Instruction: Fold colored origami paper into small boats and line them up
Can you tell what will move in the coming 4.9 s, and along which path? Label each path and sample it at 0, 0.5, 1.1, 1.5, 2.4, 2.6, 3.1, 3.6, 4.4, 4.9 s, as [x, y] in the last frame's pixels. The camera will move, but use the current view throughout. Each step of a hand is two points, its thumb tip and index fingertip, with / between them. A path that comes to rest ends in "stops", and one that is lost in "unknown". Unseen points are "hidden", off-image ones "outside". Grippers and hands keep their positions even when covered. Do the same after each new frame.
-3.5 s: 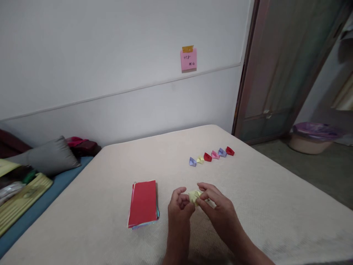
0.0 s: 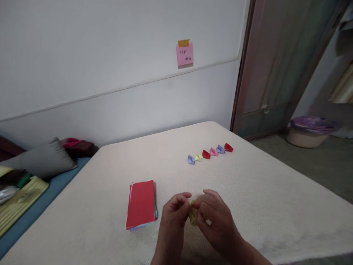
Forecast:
yellow origami paper: [193, 213] [192, 213] [197, 202] [191, 202] [192, 207] [193, 210] [193, 209] [194, 208] [196, 209] [193, 204]
left hand: [191, 202]/[190, 206] [189, 201]/[188, 204] [196, 201]/[199, 208] [187, 198]/[190, 207] [189, 199]/[190, 209] [191, 201]/[190, 209] [191, 201]/[191, 206] [192, 206]/[194, 212] [190, 206]/[192, 216] [188, 205]/[190, 213]
right hand: [202, 210]/[200, 219] [200, 209]/[198, 216] [202, 200]/[205, 207] [204, 195]/[199, 195] [197, 205]/[196, 197] [194, 207]/[194, 198] [198, 205]/[195, 197] [200, 205]/[197, 196] [201, 206]/[197, 199] [199, 197]/[197, 196]

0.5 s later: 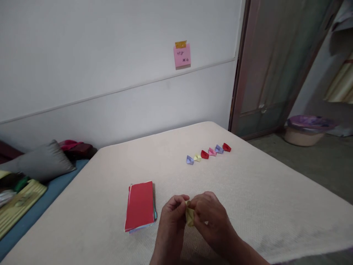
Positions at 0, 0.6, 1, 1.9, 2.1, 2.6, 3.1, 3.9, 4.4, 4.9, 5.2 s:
yellow origami paper: [190, 214] [195, 202] [189, 203] [191, 208] [191, 211] [192, 210] [193, 208] [195, 210] [191, 205] [193, 207] [191, 203]
left hand: [187, 202]/[187, 205] [194, 201]/[197, 209] [185, 198]/[188, 208] [187, 200]/[189, 209] [189, 201]/[188, 210] [189, 202]/[189, 207] [190, 207]/[192, 213] [189, 207]/[191, 216] [187, 205]/[189, 213] [188, 205]/[188, 214] [185, 202]/[187, 212]
right hand: [198, 209]/[196, 217] [200, 200]/[203, 207] [202, 195]/[197, 196] [195, 206]/[194, 197] [192, 208]/[192, 198] [196, 206]/[194, 197] [198, 205]/[195, 196] [199, 206]/[195, 199] [197, 198]/[195, 197] [198, 199]/[198, 193] [197, 192]/[196, 192]

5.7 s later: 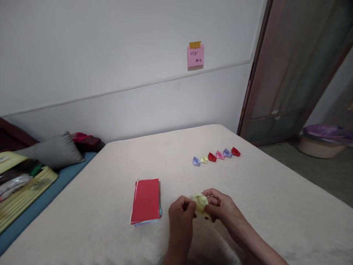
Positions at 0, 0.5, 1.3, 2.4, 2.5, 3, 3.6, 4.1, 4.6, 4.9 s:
yellow origami paper: [201, 204] [200, 200] [193, 201] [196, 200] [197, 202] [197, 202] [197, 199] [198, 198] [199, 202] [196, 201]
left hand: [193, 201]/[195, 210] [197, 201]/[198, 203] [196, 208]/[194, 198] [202, 211]/[200, 199] [203, 213]/[201, 201] [204, 213]/[201, 205] [202, 212]/[203, 207] [195, 203]/[197, 190] [200, 205]/[203, 197] [196, 205]/[203, 203]
right hand: [206, 208]/[202, 198] [208, 207]/[203, 198] [204, 204]/[202, 197] [203, 207]/[200, 202] [204, 209]/[200, 203] [201, 208]/[199, 204] [204, 204]/[203, 206] [207, 200]/[205, 200] [208, 200]/[203, 197] [206, 202]/[201, 199]

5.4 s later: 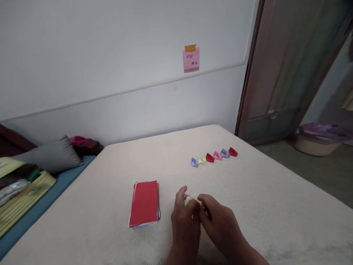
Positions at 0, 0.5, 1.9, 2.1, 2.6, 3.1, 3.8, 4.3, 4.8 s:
yellow origami paper: [190, 202] [190, 200] [195, 201] [195, 201] [190, 199] [195, 206] [195, 202] [197, 203] [198, 204]
left hand: [192, 206]/[199, 210] [191, 205]/[199, 208] [187, 202]/[192, 201] [188, 203]/[193, 201] [184, 201]/[187, 194] [186, 202]/[187, 191] [193, 201]/[193, 194] [196, 203]/[195, 195] [193, 201]/[195, 198]
right hand: [202, 206]/[198, 202] [200, 204]/[201, 213] [207, 201]/[201, 198] [207, 202]/[201, 198] [199, 208]/[197, 202] [200, 210]/[191, 202] [201, 204]/[194, 202] [204, 203]/[197, 207] [200, 204]/[194, 204]

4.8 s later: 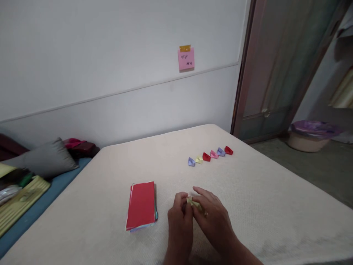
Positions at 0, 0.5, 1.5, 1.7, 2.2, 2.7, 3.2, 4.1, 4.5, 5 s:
yellow origami paper: [194, 204] [189, 205] [188, 203] [188, 205] [184, 206] [183, 203] [185, 203] [186, 200] stops
left hand: [189, 201]/[191, 198] [181, 198]/[187, 195] [181, 198]/[184, 192] [180, 199]/[186, 197] [175, 200]/[180, 197] [173, 199]/[176, 192] [176, 202]/[177, 192] [181, 198]/[184, 194] [182, 198]/[186, 197] [182, 196]/[185, 192]
right hand: [197, 204]/[191, 203] [192, 212]/[188, 197] [198, 215]/[184, 195] [197, 216]/[182, 199] [194, 215]/[183, 197] [192, 212]/[185, 204] [192, 208]/[187, 203] [196, 204]/[189, 201] stops

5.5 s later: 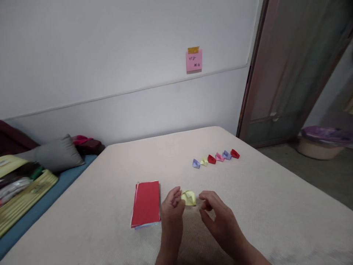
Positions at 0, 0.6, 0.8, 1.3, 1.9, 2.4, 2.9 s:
yellow origami paper: [189, 198] [198, 208] [197, 207] [198, 211] [202, 212] [202, 216] [201, 212]
left hand: [184, 199]/[180, 187] [192, 205]/[186, 188] [193, 204]/[186, 188] [197, 208]/[188, 190] [200, 213]/[193, 193] [202, 219]/[193, 194] [197, 209]/[189, 193]
right hand: [206, 209]/[199, 200] [201, 204]/[201, 199] [200, 202]/[200, 201] [198, 205]/[198, 203] [199, 204]/[198, 202] [197, 206]/[196, 204] [198, 203]/[199, 201]

